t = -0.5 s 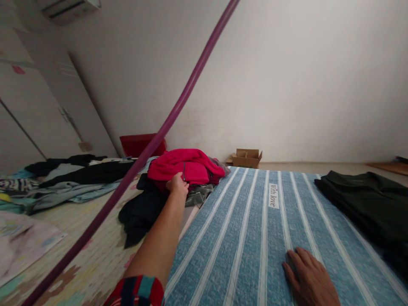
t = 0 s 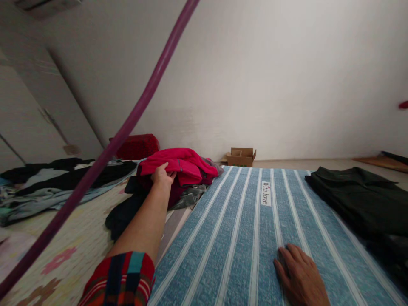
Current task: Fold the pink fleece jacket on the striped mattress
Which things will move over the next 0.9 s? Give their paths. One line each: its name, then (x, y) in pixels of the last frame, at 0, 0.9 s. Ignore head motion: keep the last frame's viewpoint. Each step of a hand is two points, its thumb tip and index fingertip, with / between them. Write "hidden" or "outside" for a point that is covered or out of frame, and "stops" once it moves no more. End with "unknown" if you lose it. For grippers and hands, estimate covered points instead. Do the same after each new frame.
pink fleece jacket with grey panels: (178, 167) (205, 221)
left hand: (173, 160)/(168, 159) outside/(250, 301)

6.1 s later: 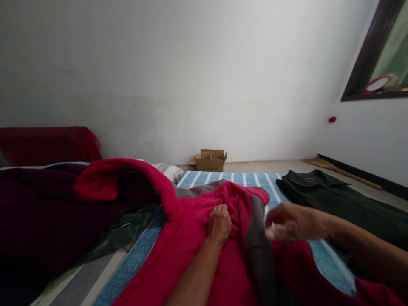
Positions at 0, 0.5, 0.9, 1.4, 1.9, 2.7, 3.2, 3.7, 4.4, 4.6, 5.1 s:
pink fleece jacket with grey panels: (210, 242) (215, 237) (214, 240) (203, 243) (211, 241) (207, 253) (206, 254) (211, 243) (238, 243) (239, 244) (241, 243)
left hand: (224, 213)/(227, 213) (238, 212)/(239, 206) (247, 224)/(240, 211) unknown
right hand: (266, 234)/(269, 238) (265, 171)/(259, 169) (259, 182)/(252, 178) (258, 253)/(253, 261) (270, 180)/(263, 181) (212, 189)/(211, 181) (211, 186)/(210, 181) (220, 207)/(220, 202) (307, 184)/(299, 184) (308, 190)/(300, 190) (297, 213)/(292, 213)

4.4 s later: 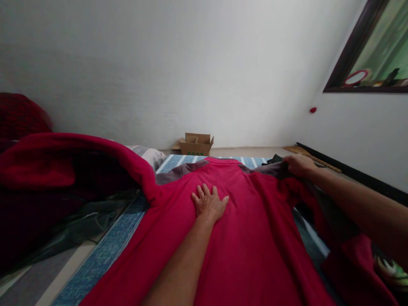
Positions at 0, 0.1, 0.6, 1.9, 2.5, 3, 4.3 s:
pink fleece jacket with grey panels: (223, 225) (223, 225) (226, 225) (222, 230) (217, 240) (215, 246) (208, 246)
right hand: (291, 168)/(283, 168) (291, 174)/(283, 174) (280, 194)/(276, 194) (324, 208)/(327, 211) (307, 232)/(302, 235) (318, 255)/(311, 254) (295, 230)/(281, 217)

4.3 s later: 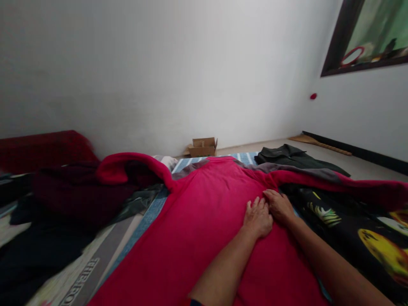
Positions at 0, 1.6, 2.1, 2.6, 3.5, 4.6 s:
pink fleece jacket with grey panels: (214, 221) hidden (211, 207) (215, 222) stops
right hand: (269, 201)/(261, 194) (227, 200)/(228, 194) (227, 199)/(228, 194) (228, 200)/(229, 194) (228, 200)/(228, 194) (227, 223)/(224, 229)

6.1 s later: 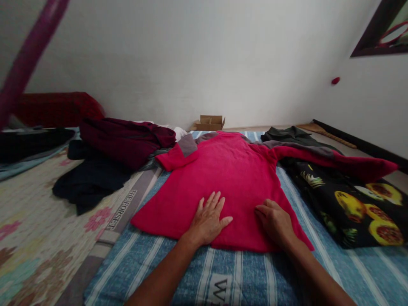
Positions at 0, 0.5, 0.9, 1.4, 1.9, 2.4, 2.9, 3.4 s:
left hand: (231, 219)/(225, 199) (230, 219)/(225, 201) (228, 217)/(224, 200) (227, 217)/(224, 200) (230, 232)/(224, 210) (196, 220)/(201, 205) (186, 221)/(185, 208) (163, 212)/(162, 201)
right hand: (257, 210)/(257, 215) (261, 210)/(260, 216) (266, 210)/(267, 218) (260, 209)/(257, 213) (269, 237)/(278, 250) (258, 238)/(257, 245) (229, 257)/(218, 248) (223, 258)/(213, 246)

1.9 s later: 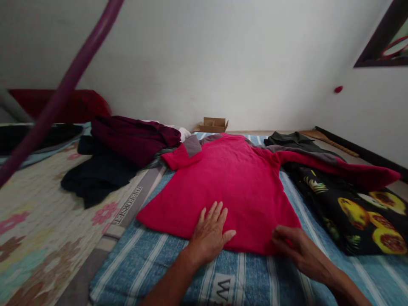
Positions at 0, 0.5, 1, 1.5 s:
left hand: (234, 232)/(227, 211) (201, 217)/(206, 204) (190, 219)/(189, 206) (167, 209)/(167, 199)
right hand: (273, 238)/(281, 252) (262, 238)/(261, 245) (232, 256)/(222, 246) (226, 257)/(217, 244)

